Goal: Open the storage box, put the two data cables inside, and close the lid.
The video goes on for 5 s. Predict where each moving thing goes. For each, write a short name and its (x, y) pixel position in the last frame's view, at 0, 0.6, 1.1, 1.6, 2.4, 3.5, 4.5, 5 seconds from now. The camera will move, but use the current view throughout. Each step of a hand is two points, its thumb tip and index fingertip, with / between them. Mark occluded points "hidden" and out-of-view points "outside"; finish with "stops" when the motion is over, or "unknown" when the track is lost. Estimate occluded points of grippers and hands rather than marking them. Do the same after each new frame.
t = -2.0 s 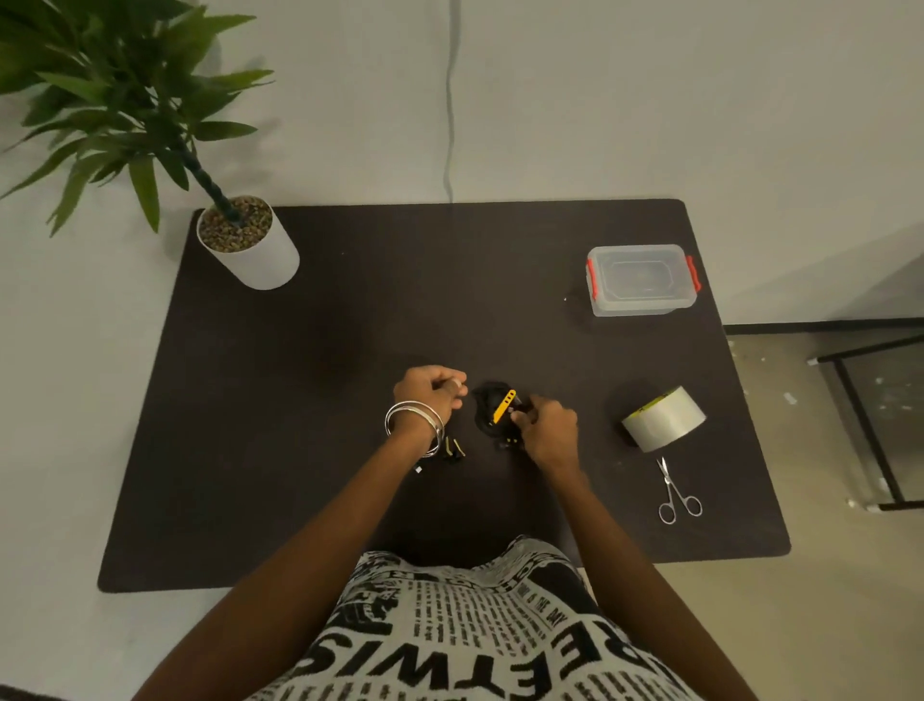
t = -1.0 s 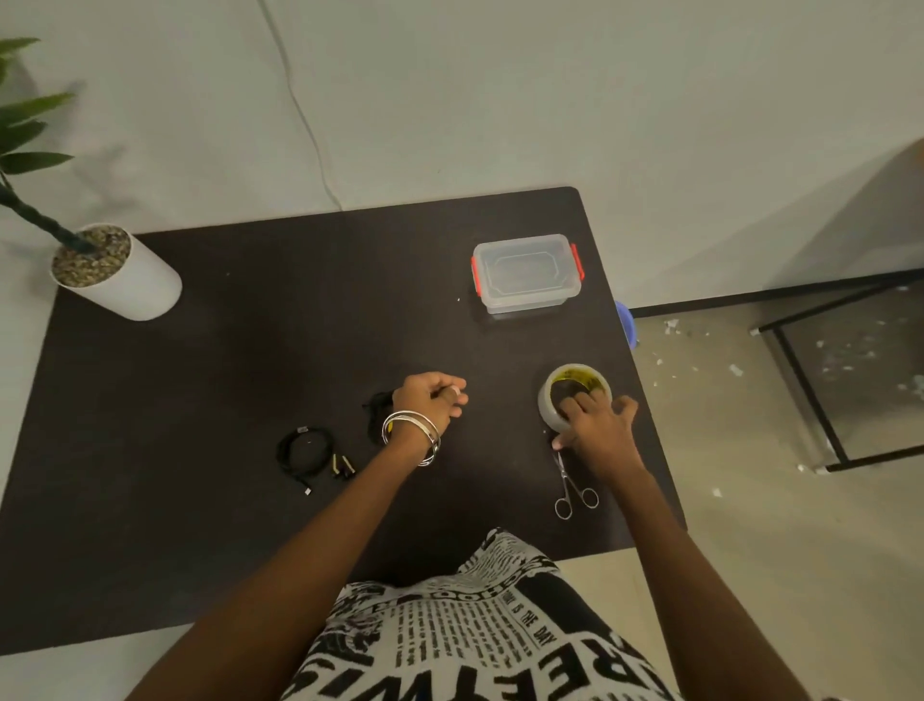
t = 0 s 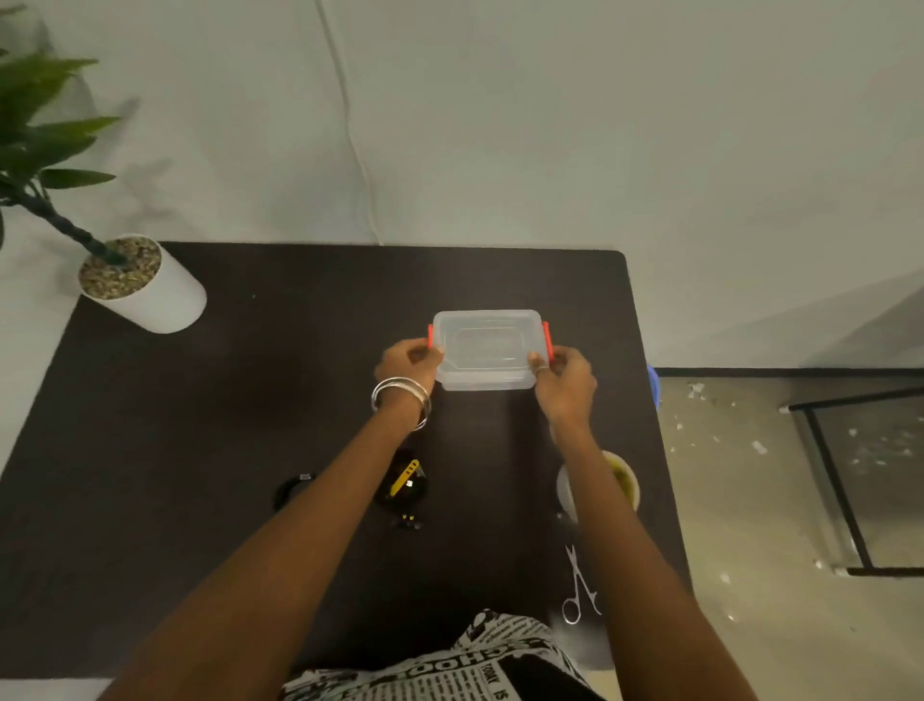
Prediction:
clear storage box with red latches: (489, 354) (322, 396) (332, 403) (328, 404) (320, 399) (335, 399) stops
clear plastic lid: (489, 345) (322, 392) (332, 400) (330, 398) (319, 422) (476, 403) (484, 405) (484, 405)
coiled black cable with yellow strap: (404, 484) (404, 484) (404, 484) (404, 484) (404, 484) (404, 484) (391, 489) (344, 435)
thin coiled black cable: (296, 493) (296, 493) (296, 493) (296, 493) (296, 493) (296, 493) (281, 504) (263, 414)
left hand: (439, 348)/(433, 344) (260, 391)/(268, 406) (252, 402)/(256, 400) (273, 383)/(275, 386) (228, 358)/(270, 387) (232, 424)/(246, 418) (270, 487)/(274, 469) (239, 395)/(249, 381)
right hand: (535, 352)/(549, 349) (368, 386)/(379, 396) (403, 396)/(414, 396) (353, 401)/(386, 387) (352, 407)/(363, 405) (440, 459)/(436, 442) (386, 486)/(391, 471) (358, 419)/(348, 412)

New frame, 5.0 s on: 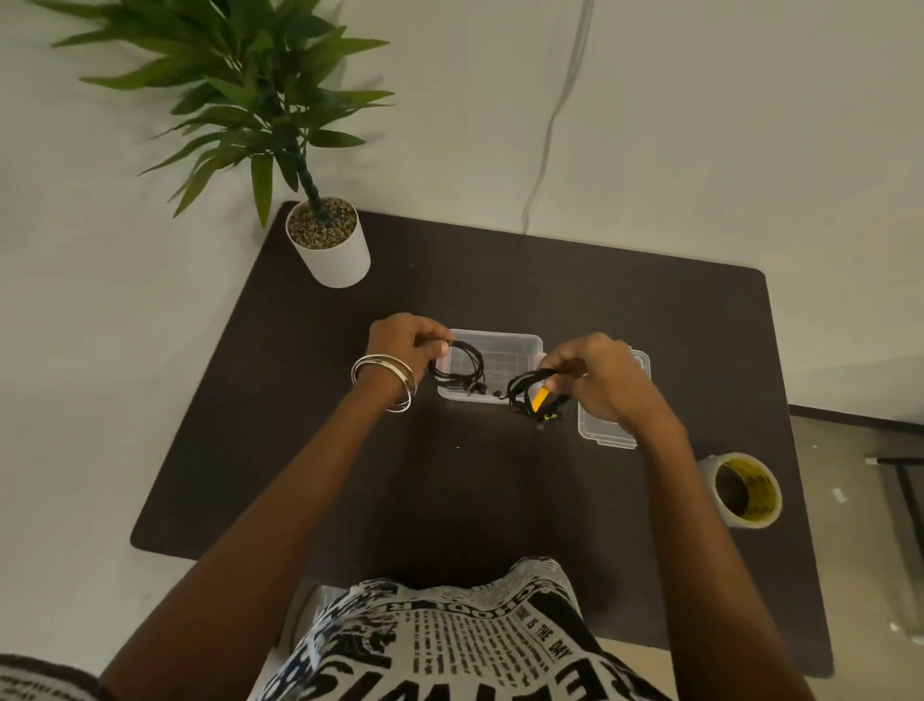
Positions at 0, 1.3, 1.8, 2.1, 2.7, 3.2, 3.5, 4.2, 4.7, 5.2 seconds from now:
coiled black cable with yellow strap: (537, 395) (506, 368) stops
left hand: (442, 346)/(448, 336) (457, 343)/(448, 340) (457, 357)/(449, 340) (456, 379)/(454, 345) (455, 349)/(448, 347) (463, 350)/(457, 346) (460, 355)/(455, 349) (463, 352)/(461, 350) (592, 406)/(600, 395) (604, 396)/(585, 399)
right hand: (552, 383)/(542, 375) (523, 348)/(530, 354) (531, 361)/(533, 360) (521, 366)/(527, 360) (512, 353)/(516, 350) (532, 365)/(536, 356) (530, 371)/(533, 357) (521, 372)/(515, 369) (670, 409)/(674, 405) (654, 413)/(662, 401)

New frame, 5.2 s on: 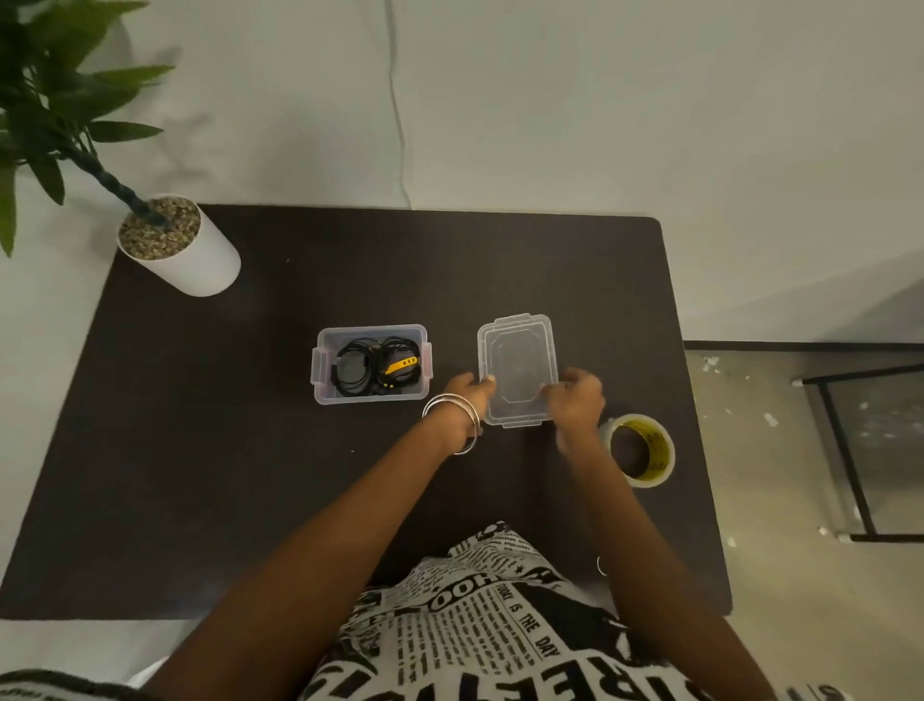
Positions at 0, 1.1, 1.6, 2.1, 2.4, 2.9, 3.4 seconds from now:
clear plastic lid: (518, 370) (366, 351) (372, 362) stops
left hand: (491, 378)/(480, 381) (321, 356)/(318, 368) (323, 363)/(314, 362) (326, 372)/(304, 358) (327, 369)/(321, 365) (316, 362)/(306, 364) (317, 367)/(316, 357)
right hand: (546, 387)/(555, 372) (398, 359)/(414, 339) (409, 368)/(424, 354) (411, 372)/(438, 355) (409, 373)/(421, 370) (418, 365)/(430, 370) (410, 368)/(424, 359)

